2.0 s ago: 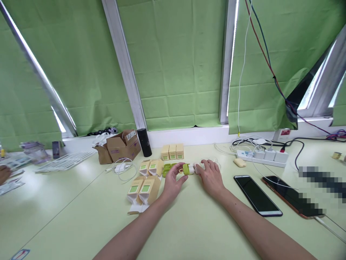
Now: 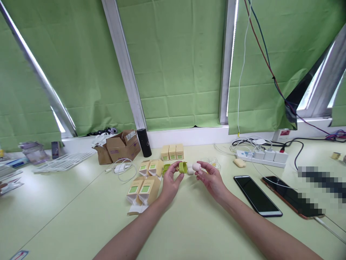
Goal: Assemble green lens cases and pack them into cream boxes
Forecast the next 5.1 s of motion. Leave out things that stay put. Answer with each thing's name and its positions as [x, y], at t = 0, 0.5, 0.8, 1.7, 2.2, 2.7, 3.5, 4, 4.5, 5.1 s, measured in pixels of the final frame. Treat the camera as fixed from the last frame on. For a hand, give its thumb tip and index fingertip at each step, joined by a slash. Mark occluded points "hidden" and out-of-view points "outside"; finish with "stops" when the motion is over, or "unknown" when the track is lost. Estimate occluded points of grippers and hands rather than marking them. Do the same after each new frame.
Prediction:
green lens case lid: [183, 168] [184, 168] [186, 169] [189, 174] [190, 175] [191, 176] [192, 177] [191, 174] [189, 173] [188, 171]
white lens holder insert: [196, 167] [196, 166] [194, 169] [193, 174] [195, 174] [195, 175] [196, 175] [194, 176] [193, 176] [191, 173]
left hand: [185, 172]/[180, 162] [185, 174]/[182, 163] [187, 176]/[184, 165] [190, 180]/[188, 168] [191, 183]/[189, 171] [191, 183]/[189, 172] [190, 184]/[190, 173] [188, 179]/[191, 167] [188, 179]/[189, 166] [190, 176]/[188, 165]
right hand: [198, 170]/[199, 164] [200, 167]/[197, 166] [197, 168]/[194, 169] [194, 170]/[192, 174] [195, 170]/[193, 176] [195, 170]/[192, 174] [195, 170]/[193, 175] [193, 172]/[191, 167] [194, 171]/[189, 170] [194, 180]/[192, 168]

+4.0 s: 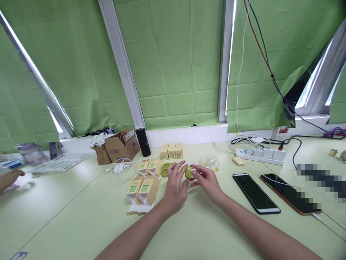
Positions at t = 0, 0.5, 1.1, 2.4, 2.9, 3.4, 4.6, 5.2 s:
right hand: [192, 171]/[190, 166] [193, 170]/[188, 169] [193, 179]/[191, 167] [193, 178]/[186, 170] stops

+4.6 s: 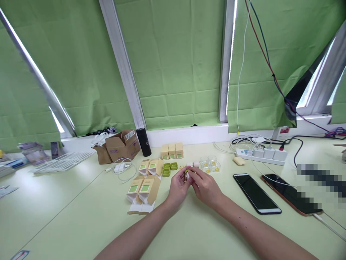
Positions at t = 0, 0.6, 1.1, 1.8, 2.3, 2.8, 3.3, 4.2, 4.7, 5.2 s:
green lens case lid: [186, 174] [187, 174] [188, 173] [191, 171] [191, 170] [189, 173] [187, 169] [184, 167] [183, 166] [179, 163]
white lens holder insert: [189, 176] [189, 175] [191, 174] [192, 168] [192, 169] [191, 171] [190, 172] [187, 170] [186, 168] [182, 166]
clear lens case container: [206, 169] [206, 169] [206, 169] hidden hidden hidden hidden [199, 174] [193, 182] [192, 174]
left hand: [194, 178]/[191, 167] [194, 177]/[191, 166] [191, 181]/[189, 166] [186, 178]/[183, 163] [186, 177]/[188, 165] [188, 178]/[190, 166] [190, 172]/[187, 168] [184, 167]/[184, 170] [183, 166]/[184, 169] [179, 164]/[180, 166]
right hand: [195, 179]/[187, 172] [195, 179]/[187, 172] [194, 180]/[188, 167] [196, 174]/[196, 164] [197, 167]/[194, 167] [195, 168]/[194, 177] [198, 167]/[197, 172] [204, 176]/[201, 177] [198, 187]/[193, 173] [196, 179]/[192, 171]

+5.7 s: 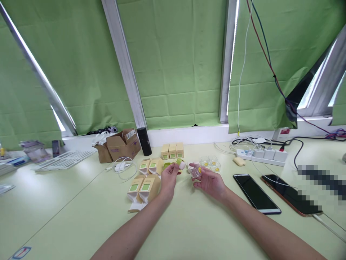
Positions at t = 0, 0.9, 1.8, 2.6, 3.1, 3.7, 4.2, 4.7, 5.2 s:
green lens case lid: [179, 162] [184, 166] [187, 167] [188, 167] [188, 169] [189, 172] [190, 170] stops
white lens holder insert: [182, 165] [187, 170] [189, 172] [190, 172] [190, 173] hidden hidden hidden hidden
left hand: [179, 163]/[180, 166] [184, 167]/[184, 166] [187, 169]/[184, 167] [187, 170]/[184, 167] [188, 171]/[185, 167] [190, 173]/[187, 169] [190, 174]/[186, 165] [192, 177]/[188, 167] [192, 176]/[188, 166]
right hand: [200, 172]/[192, 165] [194, 182]/[193, 169] [194, 180]/[194, 170] [194, 179]/[194, 170] [193, 179]/[194, 171] [191, 180]/[192, 168] [193, 175]/[195, 164] stops

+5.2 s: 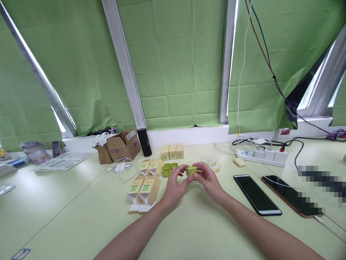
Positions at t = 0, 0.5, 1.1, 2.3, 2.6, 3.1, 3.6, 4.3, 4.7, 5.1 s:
green lens case lid: [192, 170] [193, 167] [194, 168] [190, 173] [188, 172] [189, 177] [190, 180] stops
clear lens case container: [192, 175] [193, 173] [195, 172] [194, 174] [192, 173] [190, 182] [190, 185] stops
left hand: [192, 177]/[189, 167] [190, 177]/[186, 165] [190, 176]/[187, 167] [192, 180]/[187, 168] [189, 179]/[186, 167] [190, 184]/[188, 173] [191, 188]/[189, 177] [169, 175]/[167, 170] [154, 196]/[149, 189] [156, 195]/[149, 187]
right hand: [194, 174]/[194, 167] [200, 169]/[195, 163] [201, 169]/[197, 163] [194, 179]/[197, 162] [198, 178]/[199, 161] [202, 173]/[201, 163] [202, 174]/[199, 166] stops

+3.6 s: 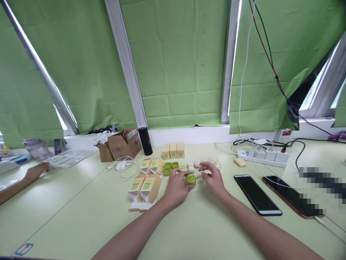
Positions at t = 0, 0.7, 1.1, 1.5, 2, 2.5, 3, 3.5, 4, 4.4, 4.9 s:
cream box with green label: [150, 188] [153, 186] [154, 185] [156, 185] [160, 170] [193, 157] [198, 161] [190, 170] [189, 173] [180, 169] [180, 158]
left hand: [191, 187]/[190, 176] [170, 173]/[168, 169] [155, 194]/[150, 187] [157, 193]/[150, 185] [160, 175]/[154, 169] [190, 164]/[188, 160] [188, 170]/[188, 158] [179, 172]/[186, 164] [183, 175]/[186, 171] [186, 173]/[180, 161] [178, 163]/[177, 156]
right hand: [203, 173]/[200, 166] [202, 172]/[200, 166] [202, 171]/[200, 166] [202, 171]/[200, 166] [201, 170]/[199, 166] [195, 169]/[193, 163] [198, 167]/[201, 161] [201, 175]/[197, 160] [202, 172]/[199, 162] stops

